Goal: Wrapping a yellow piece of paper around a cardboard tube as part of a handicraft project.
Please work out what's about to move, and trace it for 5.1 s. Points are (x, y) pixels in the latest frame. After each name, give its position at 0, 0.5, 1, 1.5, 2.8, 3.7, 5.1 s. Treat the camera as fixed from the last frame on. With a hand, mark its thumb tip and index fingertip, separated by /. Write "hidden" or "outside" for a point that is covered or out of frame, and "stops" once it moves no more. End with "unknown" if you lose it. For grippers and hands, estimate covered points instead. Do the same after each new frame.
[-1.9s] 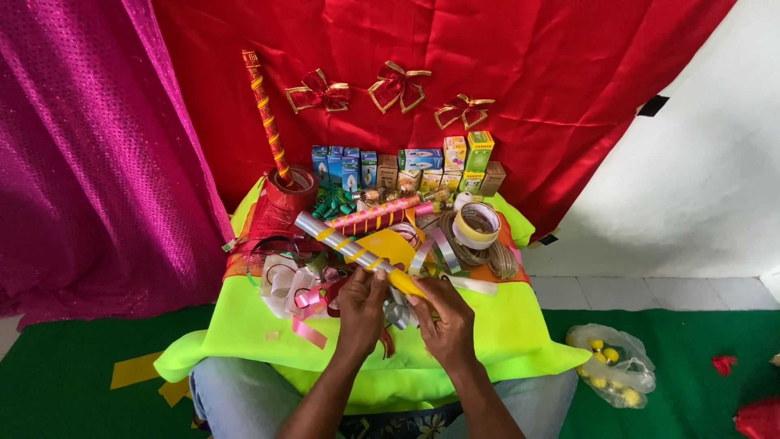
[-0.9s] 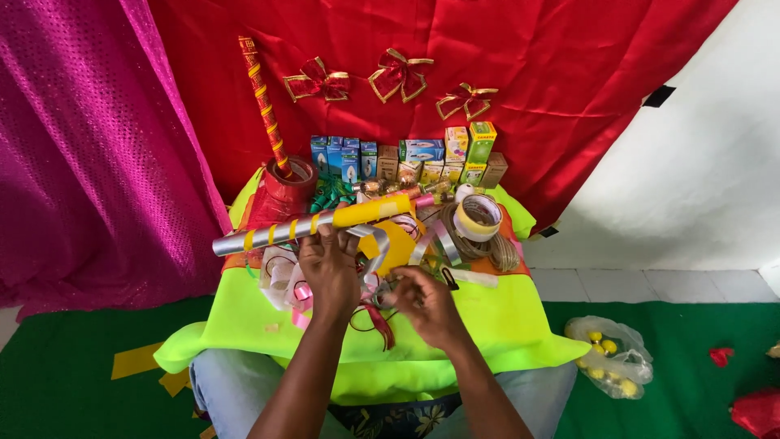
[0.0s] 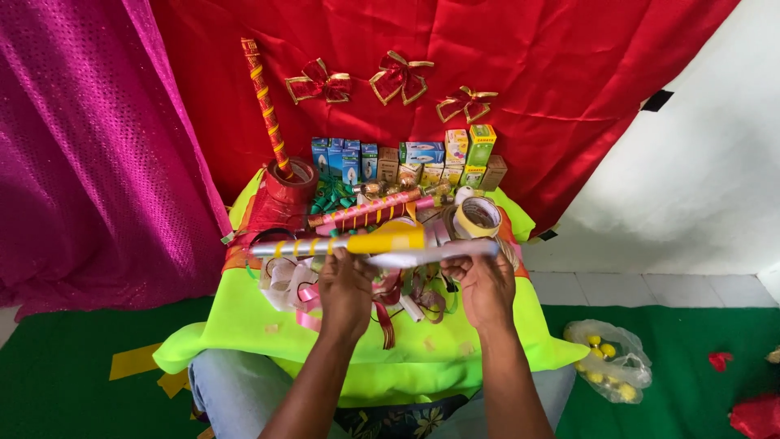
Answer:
yellow tube with silver spiral wrapping: (339, 245) (387, 267) (378, 266) (371, 269) (376, 275) (390, 293) (389, 297)
silver ribbon: (434, 254) (474, 304) (469, 294) (466, 295) (415, 324) (437, 311) (447, 318)
left hand: (337, 247)/(350, 239) (377, 265)/(401, 257) (377, 267)/(396, 254) (368, 269)/(392, 263) (368, 276)/(391, 273) (392, 296)/(412, 291) (394, 303)/(410, 280)
right hand: (479, 247)/(470, 254) (490, 248)/(475, 257) (470, 261)/(461, 275) (476, 260)/(468, 270) (432, 302)/(420, 299) (437, 306)/(427, 283) (433, 291)/(431, 281)

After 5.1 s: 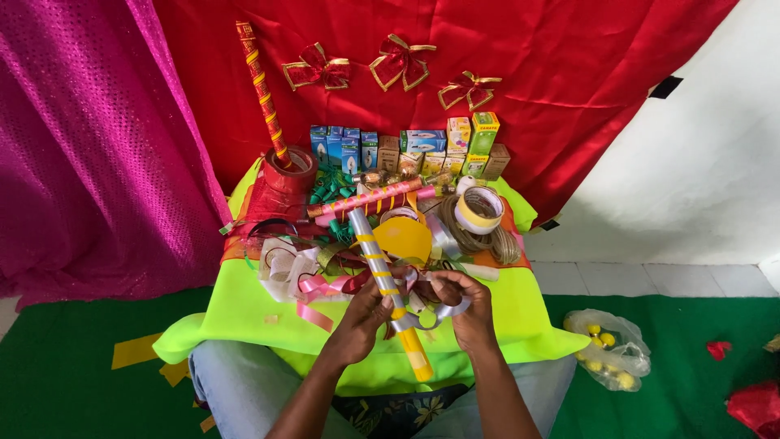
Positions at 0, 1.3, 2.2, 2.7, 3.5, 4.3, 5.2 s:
yellow tube with silver spiral wrapping: (389, 290) (384, 283) (400, 283) (385, 279) (392, 277) (398, 276) (369, 273)
silver ribbon: (447, 311) (442, 279) (443, 298) (445, 302) (449, 305) (451, 298) (470, 305)
left hand: (394, 297)/(410, 273) (392, 292)/(400, 286) (407, 299)/(419, 282) (388, 287)/(400, 262) (398, 289)/(407, 272) (397, 284)/(406, 288) (362, 271)/(386, 267)
right hand: (433, 284)/(432, 274) (433, 253)/(435, 248) (426, 278)/(420, 269) (432, 279)/(428, 274) (439, 278)/(437, 273) (441, 274)/(439, 268) (511, 264)/(519, 252)

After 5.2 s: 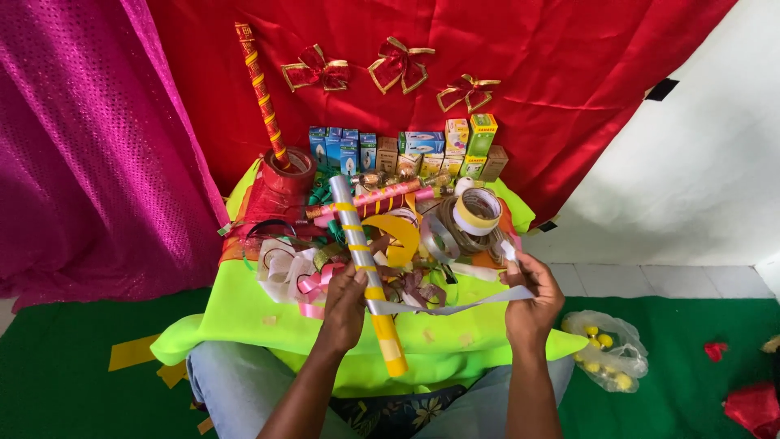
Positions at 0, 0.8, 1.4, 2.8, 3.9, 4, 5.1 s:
yellow tube with silver spiral wrapping: (368, 274) (396, 293) (402, 269) (388, 275) (363, 268) stops
silver ribbon: (469, 306) (430, 335) (402, 371) (419, 346) (393, 292) (392, 292) (401, 328)
left hand: (361, 272)/(385, 267) (396, 296)/(410, 306) (410, 287)/(415, 290) (393, 287)/(404, 288) (390, 291)/(389, 272) (392, 293)/(386, 270) (387, 296)/(379, 270)
right hand: (510, 265)/(518, 253) (515, 304)/(521, 283) (434, 315)/(421, 289) (416, 292)/(417, 295) (398, 317)/(398, 276) (402, 317)/(399, 280) (404, 319)/(404, 283)

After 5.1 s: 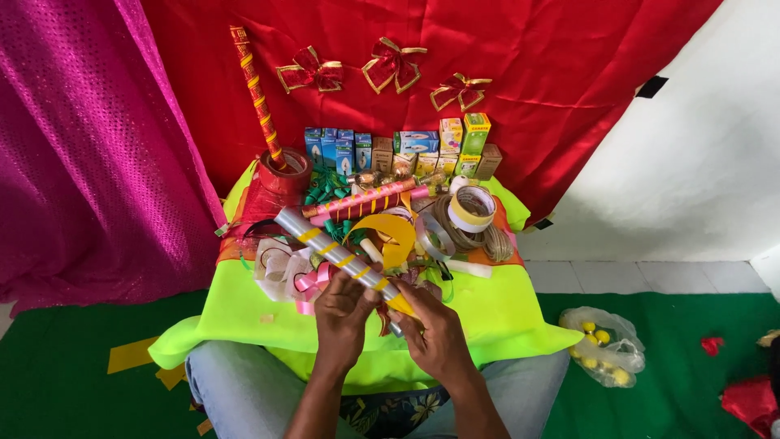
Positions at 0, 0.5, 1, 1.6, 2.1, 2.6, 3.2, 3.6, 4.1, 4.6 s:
yellow tube with silver spiral wrapping: (355, 267) (349, 271) (345, 275) (334, 278) (316, 283) (343, 277) (362, 298) (354, 291) (355, 292) (369, 300)
silver ribbon: (394, 323) (380, 293) (379, 293) (392, 322) (401, 308) (411, 305) (405, 335) (409, 345) (412, 324) (421, 327)
left hand: (379, 291)/(372, 266) (386, 292)/(369, 271) (383, 290)/(373, 285) (363, 286)/(345, 271) (358, 281)/(350, 269) (379, 295)/(370, 287) (384, 323)/(381, 297) (372, 304)/(364, 283) (380, 312)/(371, 290) (391, 321)/(385, 298)
right hand: (397, 314)/(397, 279) (393, 314)/(391, 279) (395, 317)/(399, 277) (413, 308)/(415, 268) (398, 312)/(396, 318) (407, 317)/(406, 321) (418, 320)/(420, 332) (408, 321)/(395, 331) (434, 305)/(437, 322) (441, 299)/(446, 317)

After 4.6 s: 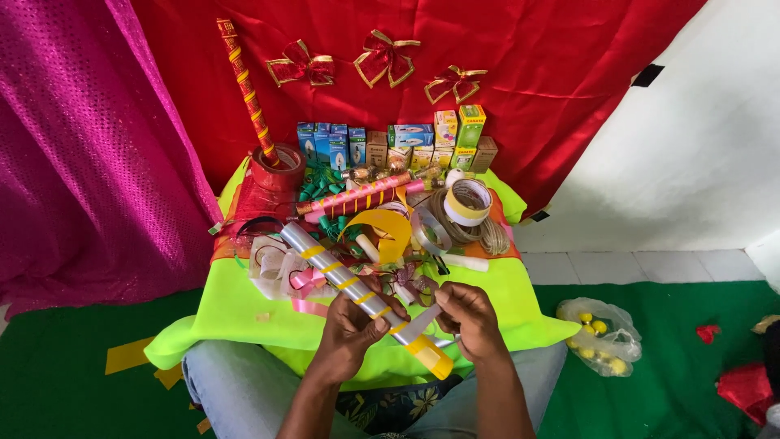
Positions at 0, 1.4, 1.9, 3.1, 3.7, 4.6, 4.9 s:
yellow tube with silver spiral wrapping: (366, 298) (332, 274) (321, 274) (340, 276) (355, 281) (362, 271) (364, 268)
silver ribbon: (419, 323) (407, 318) (384, 320) (438, 326) (446, 286) (442, 278) (447, 280)
left hand: (388, 318)/(382, 295) (364, 278)/(354, 287) (358, 274)/(344, 261) (368, 283)/(360, 277) (379, 295)/(375, 276) (412, 307)/(386, 271) (419, 311)/(394, 283)
right hand: (438, 295)/(444, 312) (415, 300)/(386, 323) (403, 306)/(384, 315) (420, 313)/(424, 302) (430, 284)/(436, 286) (416, 288)/(414, 289) (420, 287)/(416, 281)

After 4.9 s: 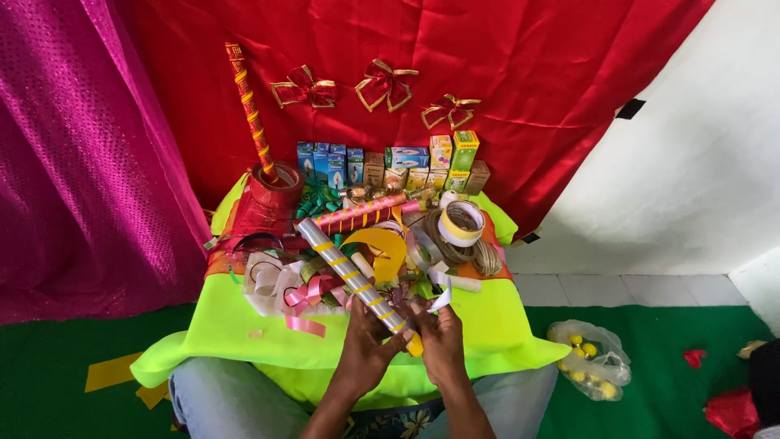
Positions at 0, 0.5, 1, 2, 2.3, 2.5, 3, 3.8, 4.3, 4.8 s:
yellow tube with silver spiral wrapping: (360, 285) (359, 287) (356, 289) (348, 278) (334, 278) (335, 283) (321, 285) (321, 288) (325, 289) (326, 291)
silver ribbon: (440, 299) (436, 296) (424, 320) (411, 315) (406, 327) (406, 322) (403, 322) (453, 345) (457, 332) (428, 286)
left hand: (413, 329)/(389, 301) (408, 331)/(378, 276) (404, 331)/(379, 278) (406, 314)/(378, 266) (394, 303)/(367, 271) (400, 305)/(373, 279) (386, 296)/(363, 285) (392, 299)/(374, 289) (389, 300)/(366, 293) (393, 310)/(377, 291)
right hand: (414, 305)/(410, 300) (419, 306)/(421, 305) (432, 305)/(425, 305) (418, 321)/(405, 345) (417, 331)/(418, 323) (397, 339)/(400, 329) (411, 336)/(407, 336) (436, 325)/(411, 306) (448, 321)/(421, 295) (425, 321)/(425, 284)

